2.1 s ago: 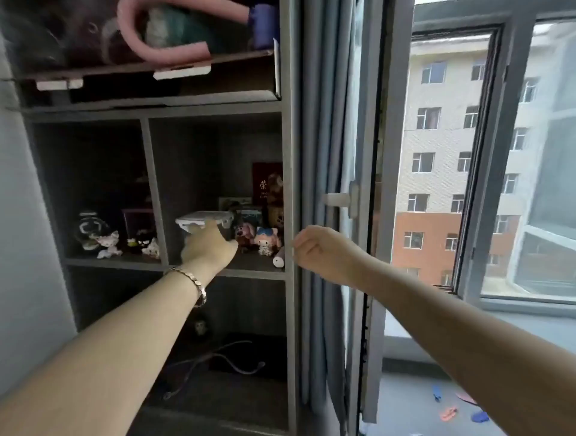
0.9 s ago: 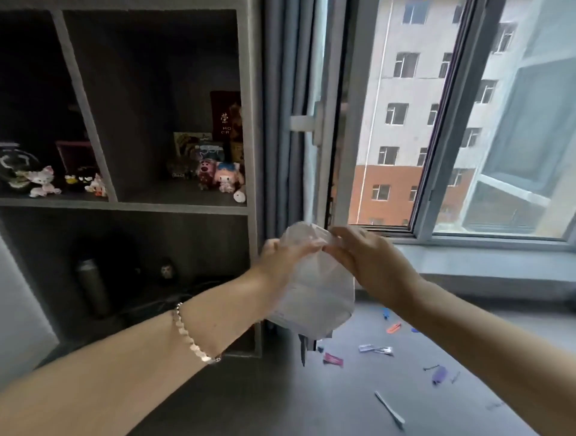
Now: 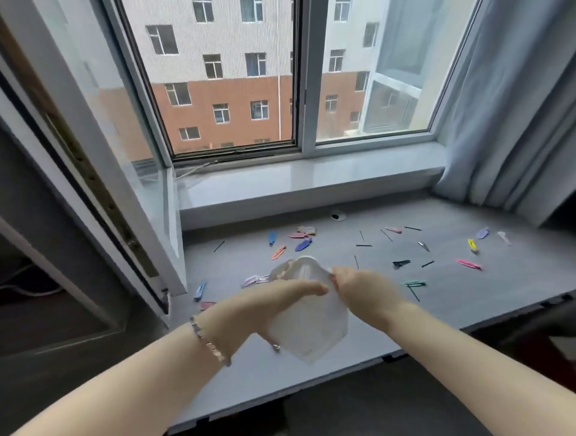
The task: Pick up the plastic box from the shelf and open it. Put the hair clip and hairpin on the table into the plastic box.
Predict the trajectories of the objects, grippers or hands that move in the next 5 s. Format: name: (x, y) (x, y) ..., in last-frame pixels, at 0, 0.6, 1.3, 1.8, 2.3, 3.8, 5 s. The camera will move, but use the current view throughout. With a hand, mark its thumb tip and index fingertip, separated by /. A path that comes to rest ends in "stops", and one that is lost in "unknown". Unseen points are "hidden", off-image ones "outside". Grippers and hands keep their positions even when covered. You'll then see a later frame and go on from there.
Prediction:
clear plastic box: (308, 316) (295, 266) (277, 264) (260, 281) (273, 283) (271, 283) (222, 317)
white snap-lock lid: (304, 268) (296, 229) (302, 233) (309, 289) (309, 324) stops
dark purple hair clip: (315, 285) (315, 285) (315, 285) (314, 286) (314, 288) (271, 288) (220, 322)
white rectangular hair clip: (264, 279) (264, 279) (264, 279) (264, 279) (264, 279) (264, 279) (233, 338)
left hand: (332, 289)/(313, 300) (291, 239)/(299, 267) (278, 254)/(258, 238) (235, 267)/(242, 264) (272, 268)/(250, 284) (265, 279)/(244, 279) (213, 317)/(194, 317)
right hand: (335, 272)/(335, 274) (316, 223)/(326, 248) (324, 224)/(318, 240) (324, 267)/(326, 284) (325, 295)/(315, 286) (310, 270)/(304, 269) (255, 317)/(257, 310)

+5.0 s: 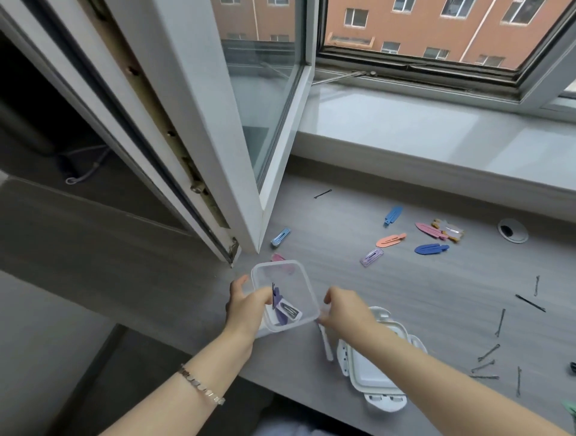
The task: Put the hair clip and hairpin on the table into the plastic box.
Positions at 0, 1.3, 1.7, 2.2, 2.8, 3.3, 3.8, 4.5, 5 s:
clear plastic box: (284, 297) (281, 291) (266, 294) (273, 289) (317, 261) (328, 242) (328, 240) (351, 252) (364, 261)
dark purple hair clip: (278, 304) (285, 299) (258, 300) (265, 296) hidden hidden hidden hidden hidden
white rectangular hair clip: (289, 310) (294, 300) (269, 305) (275, 300) (326, 271) (326, 247) (330, 246) (350, 259) (362, 266)
lilac rectangular hair clip: (371, 257) (283, 305) (259, 311) (266, 306) hidden hidden hidden hidden hidden
magenta rectangular hair clip: (282, 262) (282, 262) (280, 257) (294, 264) (314, 274) (328, 238) (330, 236) (350, 247) (364, 255)
light blue rectangular hair clip: (280, 238) (280, 238) (280, 238) (281, 243) (322, 277) (331, 258) (335, 256) (353, 269) (365, 277)
black bobby pin: (322, 193) (322, 193) (322, 193) (322, 193) (322, 193) (318, 197) (341, 206) hidden hidden
peach leaf-shaped hair clip: (391, 240) (391, 240) (391, 240) (391, 240) (391, 240) (391, 240) (390, 239) (388, 238) (389, 255)
left hand: (273, 298)/(257, 275) (273, 291)/(260, 270) (249, 296)/(242, 279) (260, 285)/(252, 269) (306, 257)/(301, 247) (316, 235)/(298, 224) (325, 234)/(303, 226) (345, 245)/(323, 233) (359, 251)/(336, 239)
right hand: (320, 312)/(327, 300) (292, 252)/(286, 243) (271, 256)/(285, 254) (284, 239)/(288, 231) (312, 250)/(320, 250) (331, 199)/(321, 190) (342, 207)/(332, 200) (399, 240)/(392, 237) (426, 248)/(431, 257)

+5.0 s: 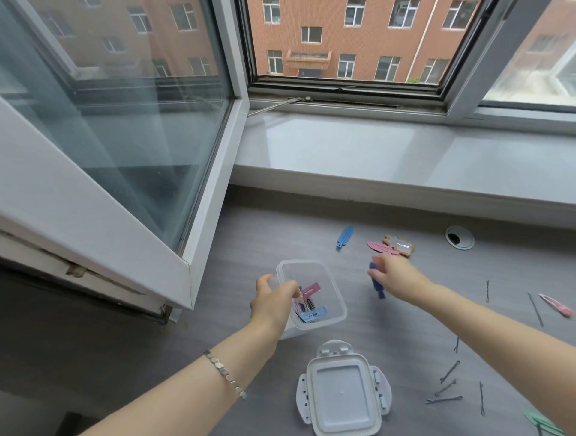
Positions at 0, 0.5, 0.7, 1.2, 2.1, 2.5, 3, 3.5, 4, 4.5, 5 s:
clear plastic box: (310, 298) (347, 300) (356, 296) (349, 285) (327, 294) (363, 322) (385, 358) (393, 375) (393, 380) (389, 374) (429, 367)
white rectangular hair clip: (306, 306) (343, 307) (353, 302) (348, 291) hidden hidden hidden hidden hidden hidden hidden
magenta rectangular hair clip: (311, 290) (347, 294) (357, 290) (349, 278) (330, 284) (367, 315) (390, 353) (395, 363) (399, 375) (394, 369) (436, 360)
light blue rectangular hair clip: (313, 315) (354, 315) (365, 310) (361, 297) hidden hidden hidden hidden hidden hidden hidden
peach leaf-shaped hair clip: (339, 284) (336, 315) (348, 312) (342, 300) (320, 308) (354, 344) (372, 381) (381, 396) (373, 395) (369, 390) (413, 385)
pink leaf-shaped hair clip: (382, 247) (379, 247) (379, 249) (365, 227) hidden hidden hidden hidden hidden hidden hidden
yellow bear hair clip: (399, 245) (399, 245) (390, 242) (368, 233) (333, 301) (374, 337) (398, 377) (411, 396) (400, 398) (395, 393) (441, 385)
sky blue leaf-shaped hair clip: (345, 237) (345, 237) (345, 237) (345, 237) (356, 253) (358, 336) (378, 372) (391, 390) (383, 392) (378, 385) (420, 378)
black bobby pin: (449, 371) (449, 371) (449, 371) (449, 371) (449, 371) (449, 371) (441, 376) (385, 360) hidden hidden hidden
grey bobby pin: (445, 387) (445, 387) (445, 387) (445, 387) (445, 387) (445, 387) (436, 381) hidden hidden hidden hidden
black bobby pin: (444, 399) (444, 399) (444, 399) (444, 399) (444, 399) (444, 399) (444, 399) (439, 400) (435, 400) (477, 391) hidden
black bobby pin: (457, 344) (457, 344) (457, 344) (457, 344) (457, 344) (457, 344) (457, 344) (457, 344) (457, 344) (457, 344) (460, 330)
left hand: (299, 292)/(283, 275) (338, 295)/(317, 273) (350, 293)/(325, 272) (343, 281)/(317, 265) (323, 291)/(297, 275) (364, 326)/(331, 295) (376, 362)/(349, 328) (389, 376)/(362, 340) (377, 376)/(362, 341) (372, 367)/(357, 332) (429, 371)/(392, 329)
right hand: (375, 271)/(380, 281) (394, 252)/(387, 250) (389, 256)/(391, 242) (371, 236)/(368, 232) (363, 256)/(357, 248) (412, 306)/(411, 305) (467, 374)/(447, 365) (425, 376)/(409, 356) outside/(451, 425) (491, 407)/(489, 413) (470, 335)/(458, 337)

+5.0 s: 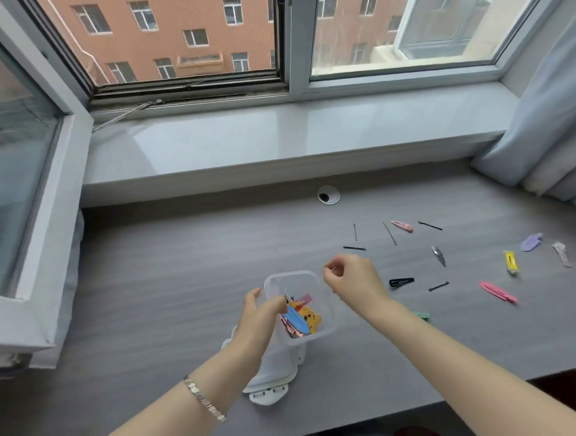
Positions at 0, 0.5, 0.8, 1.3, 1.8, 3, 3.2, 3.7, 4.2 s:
clear plastic box: (300, 307) (319, 283) (328, 278) (327, 276) (327, 272) (344, 281) (353, 288) (360, 293) (364, 304)
magenta rectangular hair clip: (304, 299) (321, 275) (330, 270) (329, 269) (328, 264) (344, 274) (353, 281) (362, 286) (366, 298)
peach leaf-shaped hair clip: (291, 327) (313, 302) (325, 297) (323, 294) (322, 290) (340, 303) (348, 309) hidden hidden
yellow bear hair clip: (309, 317) (329, 290) (340, 285) (338, 282) (336, 278) (352, 290) (361, 296) (370, 302) (374, 314)
sky blue leaf-shaped hair clip: (297, 319) (321, 294) (332, 288) (330, 286) (328, 281) (344, 294) (353, 300) (362, 306) (366, 317)
long grey bobby pin: (390, 234) (390, 234) (390, 234) (390, 234) (390, 234) (383, 233) (370, 238) hidden hidden
left hand: (290, 309)/(273, 289) (305, 284)/(286, 270) (317, 279)/(294, 268) (318, 277)/(295, 268) (317, 272)/(294, 261) (334, 282)/(310, 268) (346, 287)/(319, 272) (354, 290)/(326, 274) (352, 303)/(328, 287)
right hand: (328, 269)/(324, 274) (347, 267)/(351, 267) (361, 245)/(365, 241) (328, 255)/(331, 258) (361, 230)/(356, 226) (393, 240)/(394, 243) (378, 248)/(386, 252) (397, 286)/(387, 275) (414, 318)/(401, 301)

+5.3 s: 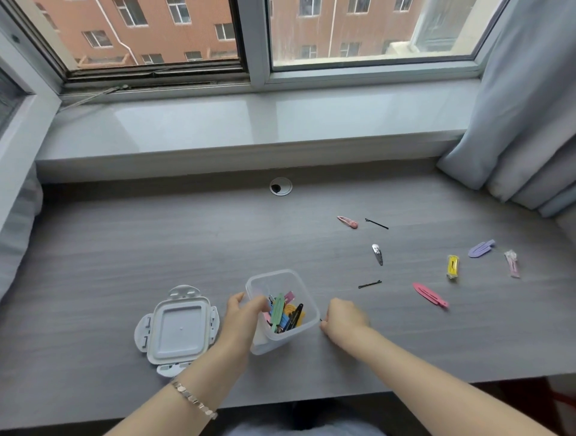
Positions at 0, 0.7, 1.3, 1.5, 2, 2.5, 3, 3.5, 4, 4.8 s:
clear plastic box: (281, 307) (279, 287) (307, 267) (328, 254) (372, 237) (358, 228) (344, 234) (370, 264) (395, 277) (438, 259)
magenta rectangular hair clip: (288, 297) (290, 283) (315, 267) (329, 255) (361, 238) (349, 230) (338, 235) (363, 261) (383, 274) (416, 261)
yellow bear hair clip: (293, 312) (292, 300) (317, 283) (334, 269) (371, 250) (359, 241) (346, 248) (370, 276) (391, 290) (425, 275)
sky blue leaf-shaped hair clip: (283, 321) (281, 305) (306, 289) (322, 277) (357, 260) (345, 250) (334, 256) hidden hidden hidden
black hair clip: (294, 316) (289, 303) (315, 285) (335, 270) (377, 249) (365, 239) (351, 246) (377, 277) (399, 291) (441, 271)
green hair clip: (277, 310) (273, 293) (300, 273) (319, 260) (363, 243) (350, 233) (337, 238) (361, 268) (383, 285) (425, 268)
long black bobby pin: (321, 320) (349, 270) hidden hidden hidden hidden hidden hidden hidden hidden
black bobby pin: (370, 284) (355, 270) hidden hidden hidden hidden hidden hidden hidden hidden
silver snap hair clip: (377, 254) (377, 254) (375, 250) (378, 243) (364, 249) (346, 257) (331, 263) (354, 290) hidden hidden
pink snap hair clip: (347, 222) (347, 222) (347, 222) (347, 222) (347, 222) (344, 207) hidden hidden hidden hidden
long hot pink hair clip: (430, 295) (430, 295) (430, 295) (430, 295) (430, 295) (430, 295) (430, 295) (425, 291) (375, 282) (415, 266)
yellow rectangular hair clip: (453, 266) (453, 266) (453, 266) (453, 266) (453, 266) (453, 266) (453, 266) (453, 266) (430, 273) (388, 285)
left hand: (274, 309)/(256, 292) (268, 287)/(257, 270) (294, 273)/(281, 255) (310, 262)/(293, 248) (355, 246)/(322, 243) (342, 239)/(312, 236) (328, 243)/(301, 238) (344, 269)/(323, 257) (364, 282)/(341, 267) (409, 266)/(374, 254)
right hand: (328, 320)/(334, 322) (356, 276)/(361, 284) (373, 254)/(380, 248) (379, 245)/(379, 242) (388, 222)/(384, 219) (347, 201)/(344, 202) (371, 231)/(364, 227) (421, 292)/(426, 291) (429, 255)/(429, 245) (480, 247)/(468, 238)

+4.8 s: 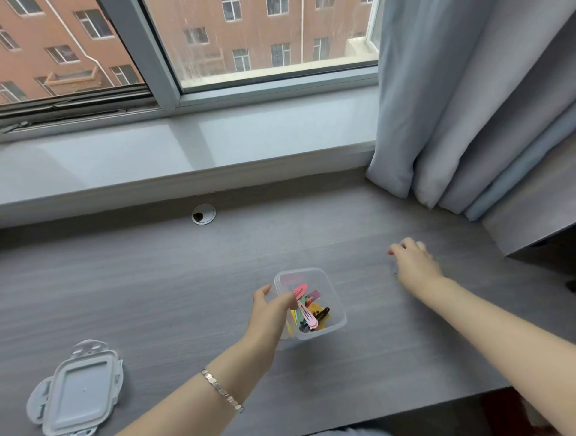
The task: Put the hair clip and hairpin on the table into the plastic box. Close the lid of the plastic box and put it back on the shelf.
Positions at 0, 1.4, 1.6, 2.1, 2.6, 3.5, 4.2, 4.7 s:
clear plastic box: (310, 305) (315, 300) (287, 298) (178, 311) (83, 343) (165, 332) (176, 323) (167, 326)
white snap-lock lid: (81, 393) (81, 393) (81, 393) (82, 391) (69, 287) (187, 314) (194, 309) (187, 311)
magenta rectangular hair clip: (313, 296) (317, 288) (300, 281) (224, 291) (187, 307) hidden hidden hidden
yellow bear hair clip: (319, 313) (324, 307) (303, 300) (223, 310) (189, 326) hidden hidden hidden
black hair clip: (319, 316) (326, 315) (297, 318) (189, 330) (86, 364) hidden hidden hidden
green hair clip: (300, 315) (308, 299) (286, 294) (180, 311) (83, 340) hidden hidden hidden
long hot pink hair clip: (304, 306) (306, 288) (279, 283) (179, 297) (82, 328) hidden hidden hidden
yellow rectangular hair clip: (292, 322) hidden (279, 318) (178, 332) (66, 368) hidden hidden hidden
lavender leaf-shaped hair clip: (394, 263) (307, 307) (281, 297) (176, 311) (71, 347) hidden hidden hidden
pale pink hair clip: hidden (306, 316) (281, 309) (183, 323) (72, 360) hidden hidden hidden
left hand: (301, 305)/(283, 285) (300, 302)/(282, 280) (282, 298)/(266, 275) (120, 366)/(114, 367) (56, 285)/(29, 306) (155, 315)/(153, 302) (161, 314)/(161, 299) (161, 309)/(158, 298)
right hand: (399, 263)/(390, 252) (320, 267)/(320, 256) (307, 284)/(320, 288) (235, 293)/(236, 295) (189, 271)/(202, 269) (208, 296)/(215, 283) (210, 293)/(221, 285) (189, 349)/(161, 274)

